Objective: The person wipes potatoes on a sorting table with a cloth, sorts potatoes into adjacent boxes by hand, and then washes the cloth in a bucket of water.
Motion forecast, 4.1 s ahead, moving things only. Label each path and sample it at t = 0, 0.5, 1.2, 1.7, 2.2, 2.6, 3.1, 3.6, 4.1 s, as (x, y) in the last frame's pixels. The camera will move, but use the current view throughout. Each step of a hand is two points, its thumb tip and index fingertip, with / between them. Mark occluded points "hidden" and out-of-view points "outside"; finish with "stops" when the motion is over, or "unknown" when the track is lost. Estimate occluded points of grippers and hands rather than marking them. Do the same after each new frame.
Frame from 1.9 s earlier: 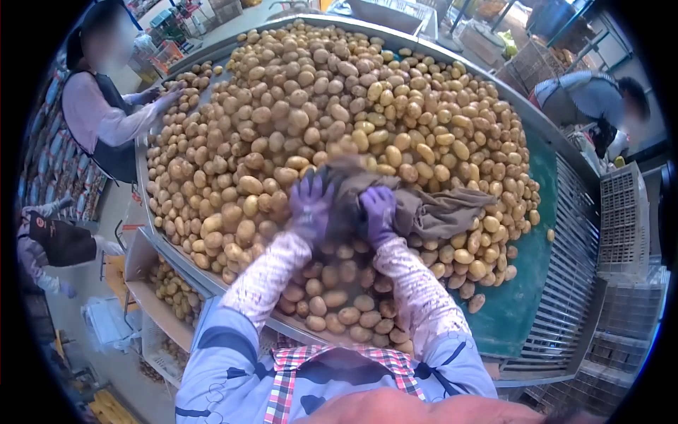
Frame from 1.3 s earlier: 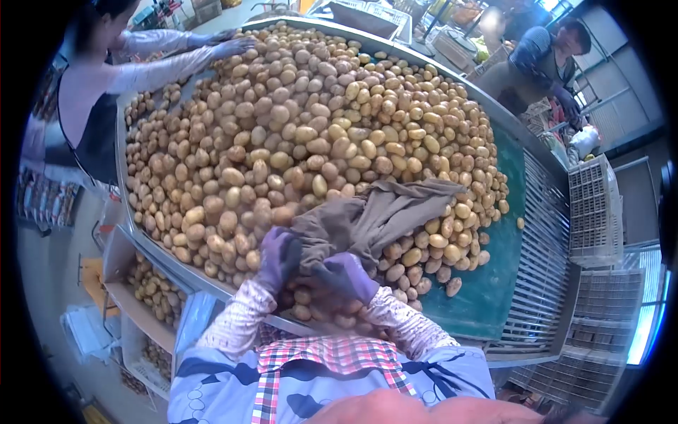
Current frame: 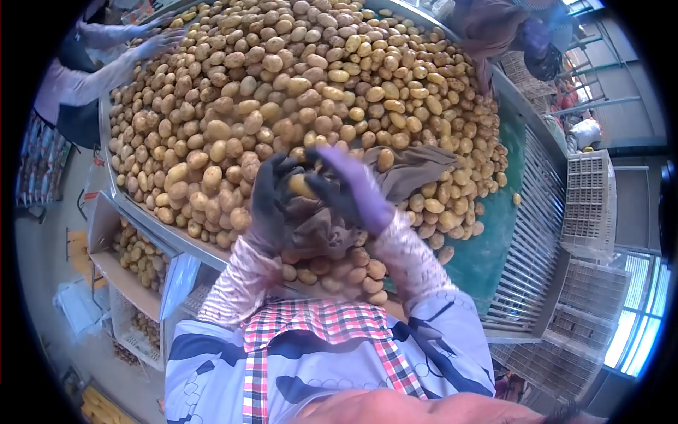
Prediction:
brown cloth: (344, 217) (333, 220) (332, 207) (365, 192) (300, 181) (279, 214) (291, 213) (294, 207) (295, 198)
oval yellow potato: (301, 185) (267, 188) (243, 217) (235, 204) (226, 191) (168, 275) (123, 332) hidden hidden
yellow potato: hidden hidden hidden hidden (220, 159) (158, 258) (130, 309) (114, 291) (143, 235)
left hand: (268, 169)/(289, 160) (245, 177)/(275, 164) (241, 197)/(250, 184) (315, 164)/(307, 155) (209, 156)/(226, 157) (152, 262)/(152, 241) (118, 319)/(116, 305) (111, 302)/(109, 285) (140, 234)/(150, 228)
right hand: (319, 166)/(324, 137) (332, 205)/(326, 188) (297, 247)/(312, 208) (295, 247)/(313, 205) (301, 164)/(308, 145) (295, 204)/(309, 194) (296, 200)/(313, 186) (303, 199)/(315, 187) (306, 196)/(318, 181)

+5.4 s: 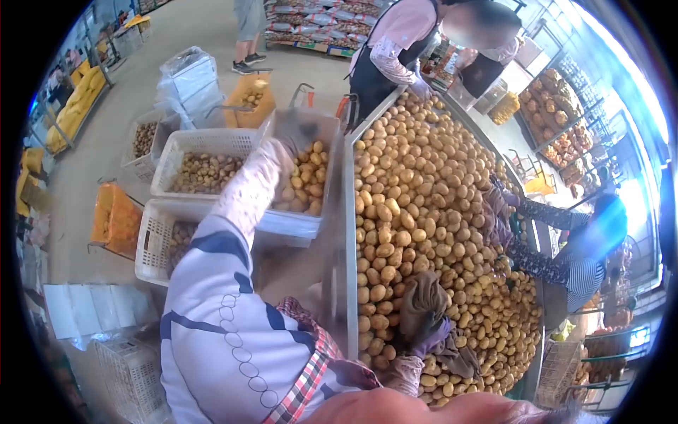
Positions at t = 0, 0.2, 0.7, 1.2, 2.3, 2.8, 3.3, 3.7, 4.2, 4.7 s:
brown cloth: (427, 313) (427, 310) (448, 343) (514, 318) (493, 261) (452, 312) (472, 285) (488, 252) (452, 300) (494, 337)
left hand: (317, 131)/(316, 132) (392, 219)/(394, 216) (419, 329)/(444, 302) (501, 278)/(512, 263) (472, 258)/(488, 244) (407, 319)/(432, 298) (460, 278)/(481, 256) (477, 243)/(489, 229) (432, 285)/(448, 281) (490, 311)/(511, 304)
right hand: (431, 313)/(437, 314) (427, 315)/(434, 315) (470, 361)/(475, 355) (555, 334)/(561, 328) (488, 265)/(496, 264) (422, 335)/(439, 332) (472, 288)/(487, 292) (495, 263)/(504, 262) (437, 331)/(456, 322) (510, 347)/(525, 348)

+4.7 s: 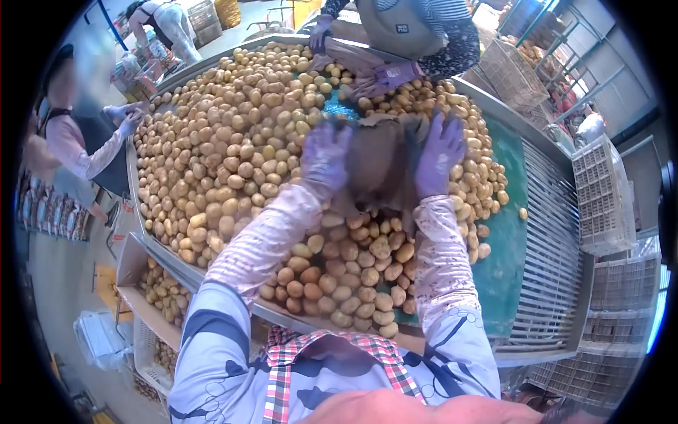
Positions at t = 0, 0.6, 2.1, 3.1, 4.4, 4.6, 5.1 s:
brown cloth: (379, 164) (367, 134) (349, 147) (329, 168) (330, 228) (334, 198) (337, 156)
left hand: (339, 160)/(345, 127) (355, 122)/(357, 108) (335, 138)/(333, 123) (326, 199)/(320, 163) (323, 297)/(320, 265) (330, 247)/(328, 208) (327, 162)/(331, 145)
right hand: (413, 145)/(426, 125) (376, 123)/(386, 107) (366, 140)/(376, 126) (329, 188)/(350, 161) (349, 279)/(360, 258) (341, 226)/(355, 212) (334, 168)/(356, 153)

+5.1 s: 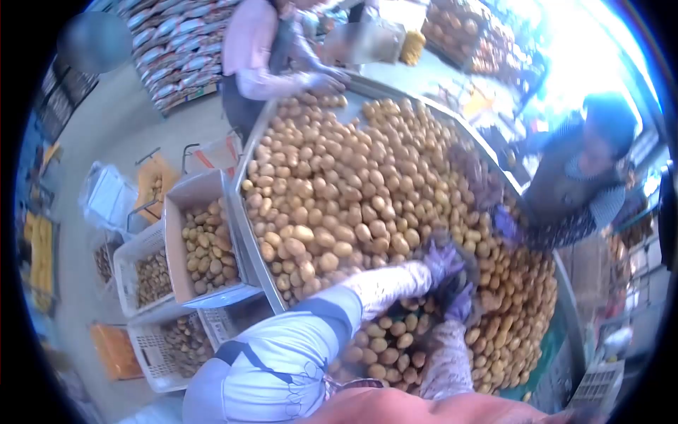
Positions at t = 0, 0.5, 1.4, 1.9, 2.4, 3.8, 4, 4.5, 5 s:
brown cloth: (453, 278) (424, 311) (428, 277) (421, 288) (439, 382) (440, 367) (478, 374) (462, 316) (440, 338)
left hand: (445, 278)/(456, 267) (387, 330)/(398, 322) (397, 286)/(412, 271) (372, 325)/(385, 302) (402, 380)/(419, 357) (396, 364)/(404, 350) (446, 366)/(461, 336) (470, 309)/(483, 281) (427, 341)/(438, 327)
right hand: (444, 285)/(465, 284) (428, 350)/(431, 342) (427, 282)/(435, 278) (415, 322)/(418, 316) (495, 416)/(501, 404) (464, 392)/(477, 386) (522, 388)/(533, 387) (506, 293)/(515, 288) (450, 336)/(455, 329)

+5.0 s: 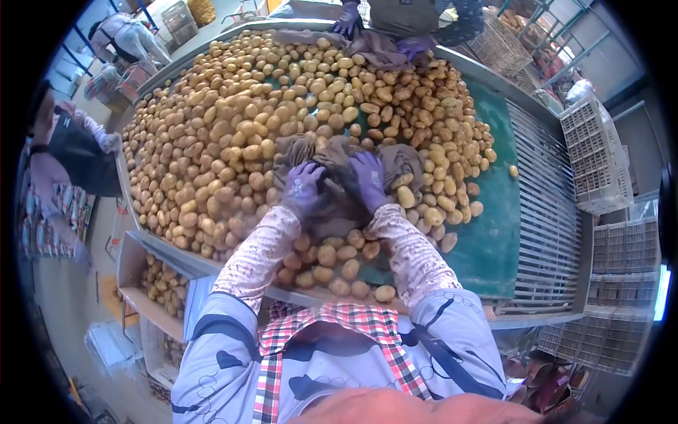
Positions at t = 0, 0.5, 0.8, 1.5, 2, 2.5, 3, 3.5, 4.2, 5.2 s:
brown cloth: (339, 178) (337, 227) (325, 167) (325, 178) (385, 228) (381, 137) (352, 190) (354, 219) (357, 209) (334, 220)
long brownish potato: hidden hidden hidden hidden hidden hidden hidden hidden (334, 137) (241, 220)
left hand: (328, 190)/(326, 171) (315, 269)/(314, 235) (309, 196)/(310, 164) (298, 204)/(301, 180) (364, 270)/(375, 242) (352, 150)/(355, 124) (334, 227)/(334, 201) (313, 124)/(317, 103) (307, 144)/(304, 132) (230, 214)/(255, 206)
right hand: (348, 169)/(348, 160) (349, 255)/(361, 227) (322, 170)/(340, 147) (335, 180)/(344, 172) (436, 224)/(448, 209) (407, 126)/(411, 111) (365, 166)/(375, 160) (380, 201)/(396, 184) (382, 178)/(394, 166) (361, 140)/(369, 130)

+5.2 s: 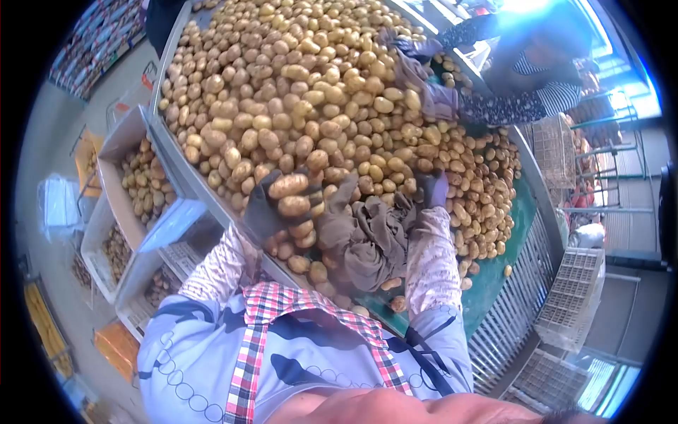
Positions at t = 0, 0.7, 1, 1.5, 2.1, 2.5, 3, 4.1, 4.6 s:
brown cloth: (368, 235) (368, 235) (368, 235) (368, 235) (368, 235) (368, 235) (359, 228) (421, 149) (380, 245)
long brownish potato: (288, 185) (222, 214) (146, 279) hidden hidden hidden hidden hidden hidden
oval brownish potato: (293, 206) (228, 234) (160, 279) (182, 271) (269, 265) (138, 242) hidden hidden hidden
round yellow potato: (425, 165) (387, 269) (380, 269) (351, 231) (279, 242) hidden hidden hidden hidden
left hand: (281, 172)/(312, 181) (209, 209)/(220, 207) (138, 287)/(148, 263) (166, 260)/(174, 251) (268, 236)/(295, 233) (121, 238)/(127, 223) (192, 230)/(190, 215) (341, 196)/(356, 169) (256, 181)/(283, 179)
right hand: (422, 173)/(432, 168) (389, 262)/(389, 249) (380, 265)/(377, 254) (341, 237)/(346, 223) (318, 263)/(314, 246) (408, 244)/(421, 232) (380, 253)/(384, 248) (414, 148)/(433, 146) (398, 258)/(396, 252)

